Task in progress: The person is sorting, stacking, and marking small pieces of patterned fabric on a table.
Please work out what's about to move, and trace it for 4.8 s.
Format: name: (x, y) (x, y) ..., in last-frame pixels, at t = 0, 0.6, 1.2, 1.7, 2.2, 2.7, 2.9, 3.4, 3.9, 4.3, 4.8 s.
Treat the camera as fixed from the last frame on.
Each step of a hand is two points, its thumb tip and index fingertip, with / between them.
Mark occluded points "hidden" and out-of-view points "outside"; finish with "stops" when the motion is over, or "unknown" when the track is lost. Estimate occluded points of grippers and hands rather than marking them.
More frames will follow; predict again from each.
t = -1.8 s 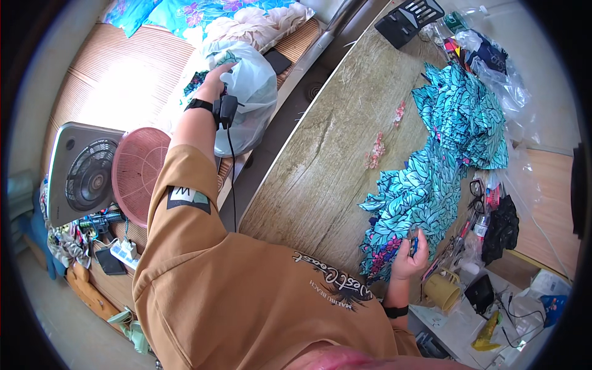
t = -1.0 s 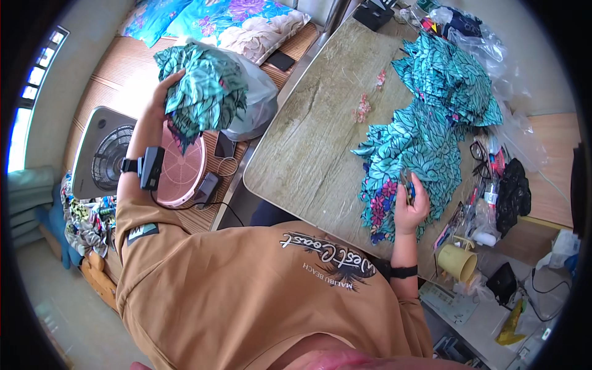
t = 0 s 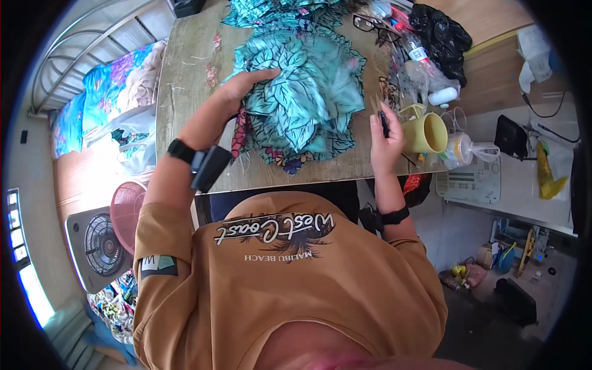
small thread snips: (382, 118) (306, 129) (356, 124) (353, 125) (314, 142) (350, 119) (318, 125) (316, 104) (319, 105) (306, 140) (284, 130)
bundle of teal leaf-print fabric pieces: (301, 97) (285, 89) (316, 87) (328, 82) (328, 82) (345, 71) (348, 77) stops
teal leaf-print fabric piece: hidden hidden (246, 139) (281, 82) (268, 140) (291, 131) (279, 128) (281, 128) (266, 86) (260, 130) (267, 136)
left hand: (268, 59)/(277, 67) (245, 84)/(231, 78) (268, 101)/(261, 99) (254, 19)/(271, 28) (277, 107)/(272, 97) (293, 97)/(291, 86) (275, 97)/(279, 84) (253, 125)/(271, 101) (210, 90)/(221, 86) (224, 142)/(228, 139) (256, 121)/(257, 113)
right hand: (366, 117)/(375, 101) (295, 135)/(302, 102) (349, 129)/(358, 100) (336, 127)/(347, 97) (312, 146)/(310, 130) (344, 122)/(350, 115) (311, 127)/(314, 114) (298, 112)/(301, 109) (303, 110)/(308, 98) (297, 153)/(296, 135) (281, 139)/(282, 123)

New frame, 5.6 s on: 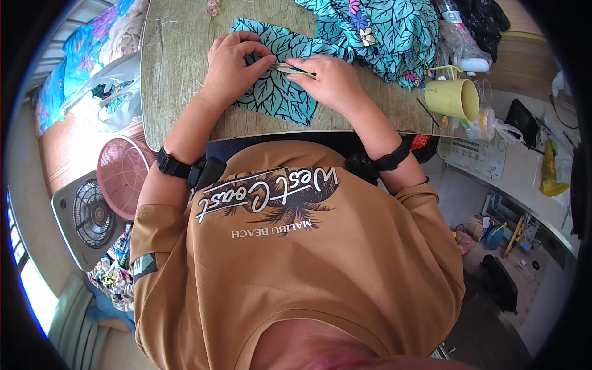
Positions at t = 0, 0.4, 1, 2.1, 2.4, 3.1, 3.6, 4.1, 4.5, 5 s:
small thread snips: (293, 70) (291, 70) (294, 71) (297, 68) (290, 63) (266, 51) (299, 55) (404, 33) (411, 30) (388, 33)
teal leaf-print fabric piece: (274, 74) (274, 74) (275, 75) (268, 68) (249, 54) (237, 57) (245, 48) (210, 27) (193, 26) (193, 26)
left hand: (266, 59)/(264, 51) (265, 57)/(263, 50) (270, 60)/(265, 52) (250, 47)/(247, 42) (232, 40)/(229, 39) (236, 42)/(233, 42) (220, 27)/(220, 17) (201, 39)/(189, 16) (203, 33)/(190, 12) (242, 37)/(241, 11)
right hand: (289, 79)/(287, 62) (290, 79)/(287, 62) (291, 78)/(287, 63) (292, 78)/(292, 59) (284, 74)/(284, 52) (262, 59)/(262, 43) (294, 62)/(294, 40) (391, 34)/(405, 22) (399, 27)/(413, 22) (379, 34)/(391, 30)

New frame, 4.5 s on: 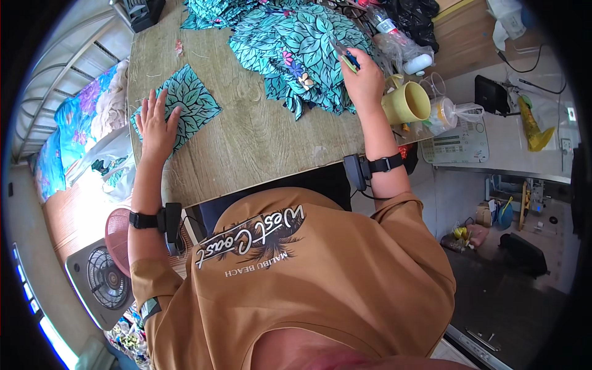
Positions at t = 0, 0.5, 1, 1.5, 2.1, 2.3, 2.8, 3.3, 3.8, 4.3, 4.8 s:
small thread snips: (346, 58) (328, 69) (335, 68) (353, 65) (310, 79) (301, 74) (276, 130) (255, 127) (252, 127) (251, 129) (264, 117)
teal leaf-print fabric piece: hidden hidden hidden hidden (259, 105) (226, 77) (237, 133) stops
left hand: (177, 109)/(162, 90) (209, 108)/(202, 85) (223, 111)/(220, 89) (201, 104)/(194, 83) (225, 95)/(237, 70) (196, 86)/(206, 60) (208, 150)/(211, 138) (232, 123)/(230, 118) (230, 122)/(228, 118) (229, 122)/(227, 118) (221, 108)/(219, 101)
right hand: (335, 60)/(346, 50) (320, 73)/(329, 65) (326, 67)/(335, 62) (335, 57)/(339, 55) (289, 87)/(294, 78) (283, 79)/(286, 66) (269, 141)/(265, 124) (253, 135)/(252, 120) (252, 136)/(249, 120) (252, 136)/(248, 123) (262, 127)/(259, 110)

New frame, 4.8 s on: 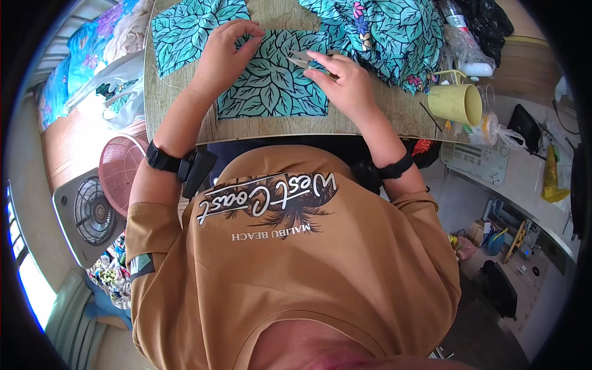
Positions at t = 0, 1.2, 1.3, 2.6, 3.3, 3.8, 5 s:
small thread snips: (310, 64) (312, 82) (312, 81) (404, 36) (383, 36) (255, 28) (303, 2)
teal leaf-print fabric piece: (274, 76) (201, 26) (199, 26) (187, 41) (185, 46) (199, 46) (219, 39)
left hand: (261, 42)/(261, 34) (169, 27)/(163, 17) (169, 25)/(165, 15) (195, 41)/(192, 15) (183, 21)/(177, 11) (217, 29)/(213, 21) (195, 43)/(193, 18)
right hand: (305, 75)/(307, 55) (300, 90)/(301, 65) (301, 89)/(302, 65) (392, 35)/(406, 30) (372, 35)/(380, 26) (245, 36)/(253, 19) (295, 5)/outside

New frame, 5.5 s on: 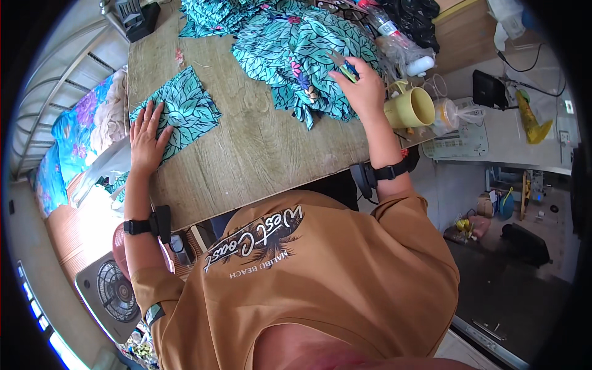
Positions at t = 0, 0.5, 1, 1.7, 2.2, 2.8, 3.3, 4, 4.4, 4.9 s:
small thread snips: (344, 67) (361, 50) (246, 101) (282, 60) (287, 121) (253, 125) (251, 124) (266, 110) (269, 115) (274, 118)
teal leaf-print fabric piece: hidden (329, 34) (271, 122) (234, 70) (239, 125) (245, 128) (243, 129) (242, 129) (245, 134) (220, 131)
left hand: (168, 127)/(160, 104) (163, 122)/(155, 99) (240, 117)/(239, 87) (176, 81)/(181, 67) (217, 153)/(219, 146) (227, 131)/(228, 123) (228, 131)/(228, 124) (221, 123)/(219, 114) (241, 101)/(236, 93) (212, 102)/(209, 96)
right hand: (334, 71)/(345, 62) (349, 47)/(357, 40) (249, 111)/(251, 96) (277, 70)/(274, 56) (279, 133)/(278, 119) (253, 134)/(253, 120) (252, 133)/(251, 119) (264, 119)/(263, 103) (268, 123)/(266, 105) (268, 125)/(267, 106)

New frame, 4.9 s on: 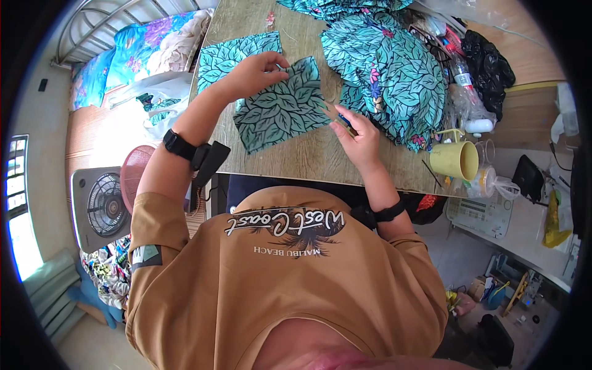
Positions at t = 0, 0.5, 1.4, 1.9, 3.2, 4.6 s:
small thread snips: (339, 119) (338, 120) (336, 120) (340, 123) (314, 137) (321, 116)
teal leaf-print fabric piece: (280, 107) (271, 86) (233, 39) (244, 67) stops
teal leaf-print fabric piece: hidden hidden hidden hidden (320, 105) (312, 117)
left hand: (286, 76)/(284, 69) (265, 56)/(267, 55) (227, 22)/(237, 22) (243, 44)/(242, 28) (281, 134)/(299, 124) (304, 104)/(302, 100)

